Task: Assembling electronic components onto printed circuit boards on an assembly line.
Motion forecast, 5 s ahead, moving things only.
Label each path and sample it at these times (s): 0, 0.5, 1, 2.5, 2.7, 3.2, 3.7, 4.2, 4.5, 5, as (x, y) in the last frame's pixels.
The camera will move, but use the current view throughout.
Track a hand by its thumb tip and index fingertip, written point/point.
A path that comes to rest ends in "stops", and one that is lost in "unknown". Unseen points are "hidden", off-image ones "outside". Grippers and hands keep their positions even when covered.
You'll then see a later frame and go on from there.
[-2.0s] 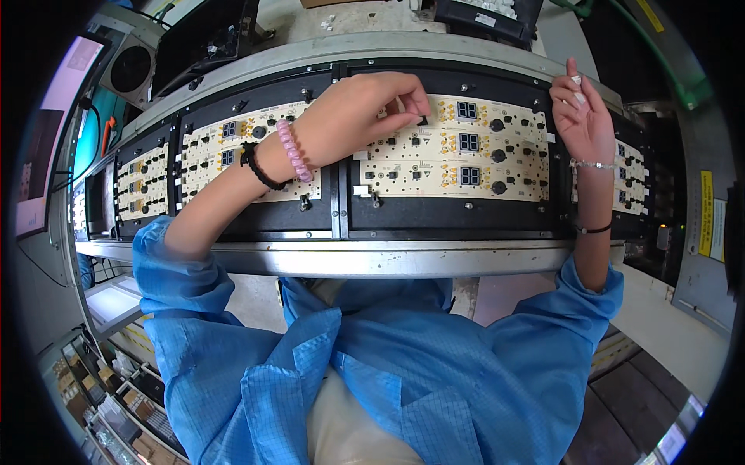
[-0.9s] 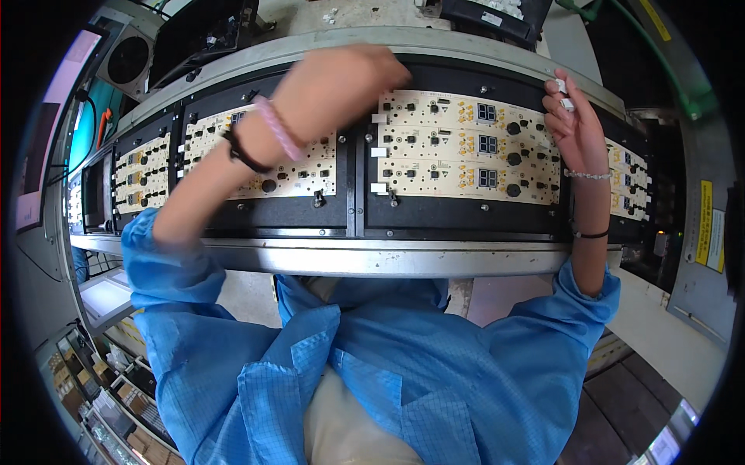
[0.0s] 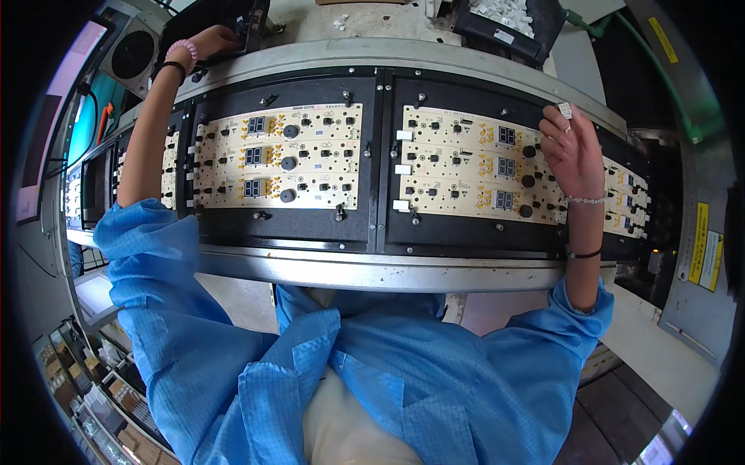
small black component: hidden hidden outside (517, 185) (514, 183) (520, 187) (525, 190) stops
handful of white plastic connectors: (566, 113) (574, 124) (580, 194) (589, 121) (594, 140) (595, 139) (609, 201) (598, 219) (598, 218) (589, 182)
left hand: (239, 44)/(238, 42) (241, 32)/(243, 28) (237, 7)/(246, 0) (518, 184)/(521, 176) (516, 184)/(520, 179) (510, 189)/(518, 184) (442, 225)/(458, 221) (395, 224)/(414, 224) (390, 228)/(409, 229) (308, 233)/(323, 228)
right hand: (574, 105)/(566, 113) (586, 131)/(568, 109) (583, 198)/(585, 187) (596, 120)/(590, 111) (603, 125)/(590, 119) (604, 132)/(588, 104) (612, 208)/(611, 197) (604, 223)/(606, 214) (603, 221)/(607, 216) (596, 184)/(602, 174)

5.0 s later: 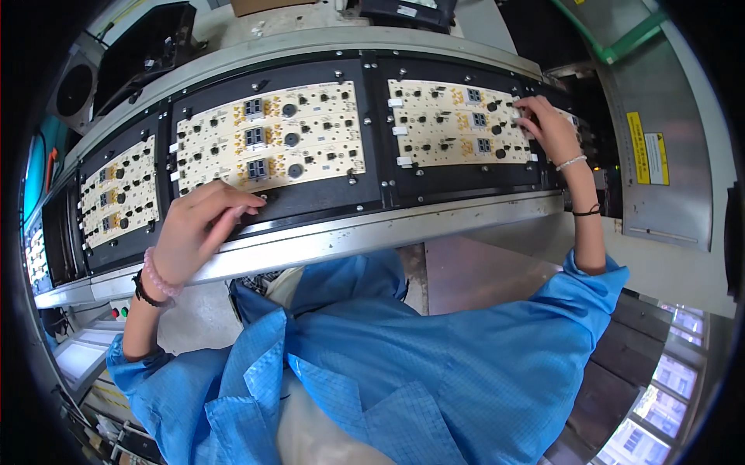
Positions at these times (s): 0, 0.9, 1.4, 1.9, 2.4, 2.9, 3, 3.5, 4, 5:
handful of white plastic connectors: (516, 121) (373, 99) (330, 93) (343, 96) (357, 94) (356, 99) (356, 100) (353, 101) (323, 109) (327, 104)
left hand: (238, 211)/(252, 203) (138, 84)/(140, 84) (136, 99)/(141, 92) (141, 95)/(146, 89) (147, 83)/(144, 81) (144, 83)/(147, 81) (145, 81)/(146, 81) (116, 69)/(120, 66) (169, 159)/(170, 147) (195, 188)/(199, 178)
right hand: (523, 121)/(526, 111) (370, 88)/(361, 89) (326, 105)/(322, 91) (336, 111)/(326, 93) (351, 100)/(343, 92) (349, 109)/(342, 102) (348, 109)/(341, 102) (344, 107)/(337, 102) (319, 120)/(307, 111) (319, 109)/(312, 103)

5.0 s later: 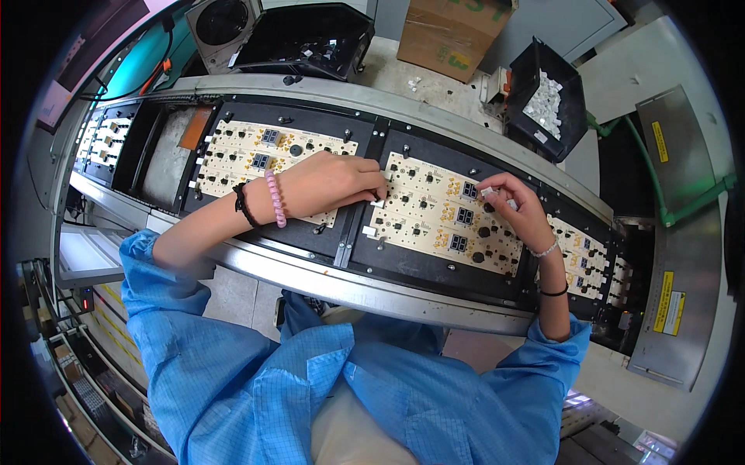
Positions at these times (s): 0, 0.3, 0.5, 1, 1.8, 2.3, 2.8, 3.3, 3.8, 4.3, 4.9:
small black component: (377, 199) (378, 201) (380, 201) (382, 203) (399, 194) (418, 188) (464, 180) (461, 176) (484, 181) (505, 186) (505, 186)
handful of white plastic connectors: (492, 194) (490, 196) (490, 195) (491, 197) (500, 193) (528, 200) (523, 194) (516, 193) (521, 196) (517, 199) (524, 193)
left hand: (372, 199)/(378, 193) (370, 198)/(380, 196) (371, 198)/(381, 196) (371, 202)/(379, 199) (392, 190)/(399, 184) (419, 186)/(426, 176) (468, 176)/(472, 170) (467, 171)/(469, 165) (476, 174)/(476, 173) (405, 61)/(404, 55) (357, 18)/(366, 6)
right hand: (487, 195)/(480, 187) (486, 196)/(479, 188) (486, 197)/(480, 189) (487, 198)/(480, 190) (495, 195)/(489, 185) (522, 204)/(519, 190) (523, 196)/(519, 187) (515, 197)/(512, 185) (519, 200)/(517, 188) (514, 202)/(511, 191) (521, 197)/(517, 186)

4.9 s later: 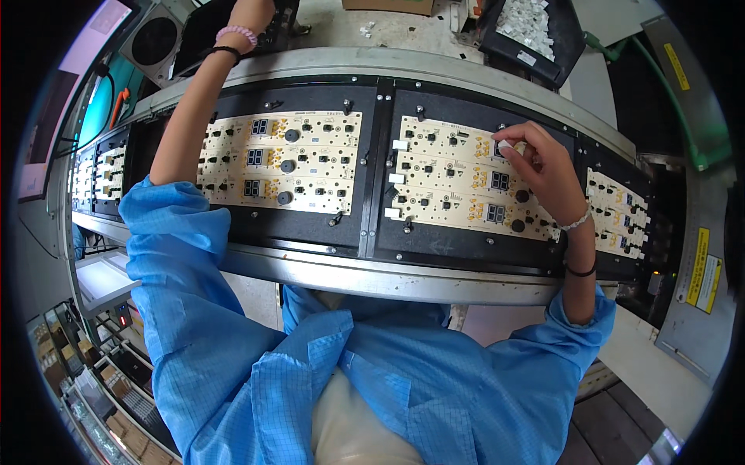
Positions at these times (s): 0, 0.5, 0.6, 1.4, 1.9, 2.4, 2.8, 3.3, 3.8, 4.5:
small black component: hidden hidden hidden (278, 25) (286, 65) (286, 87) (271, 137) (195, 227) (164, 290) (158, 296)
handful of white plastic connectors: (509, 146) (514, 149) (514, 150) (587, 178) (588, 181) hidden hidden hidden hidden hidden
left hand: outside (256, 36)/(259, 32) (265, 32)/(269, 28) (267, 21)/(280, 20) (273, 65)/(287, 56) (279, 86)/(298, 75) (258, 135)/(279, 126) (192, 227)/(201, 218) (161, 293)/(172, 277) (155, 296)/(160, 287)
right hand: (505, 152)/(498, 137) (512, 152)/(505, 137) (517, 155)/(510, 140) (590, 184)/(591, 172) (593, 186)/(596, 176) (592, 196)/(590, 177) (589, 219)/(585, 190) (454, 230)/(438, 196) (431, 273)/(420, 257) (333, 280)/(319, 263)

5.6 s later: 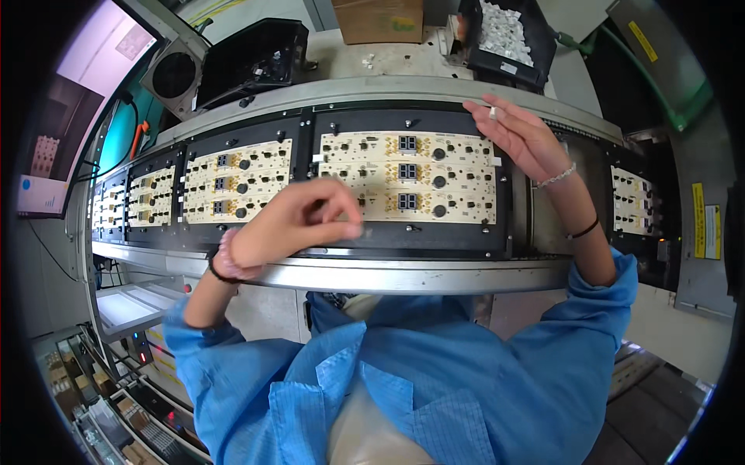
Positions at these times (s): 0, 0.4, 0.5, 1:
handful of white plastic connectors: (494, 113) (539, 139) (539, 144) (511, 162)
left hand: (350, 227)/(346, 220) (371, 160)/(372, 154) (367, 161)/(370, 155) (359, 158)/(365, 139)
right hand: (500, 112)/(478, 100) (542, 119)/(529, 129) (540, 122)/(529, 135) (515, 154)/(502, 151)

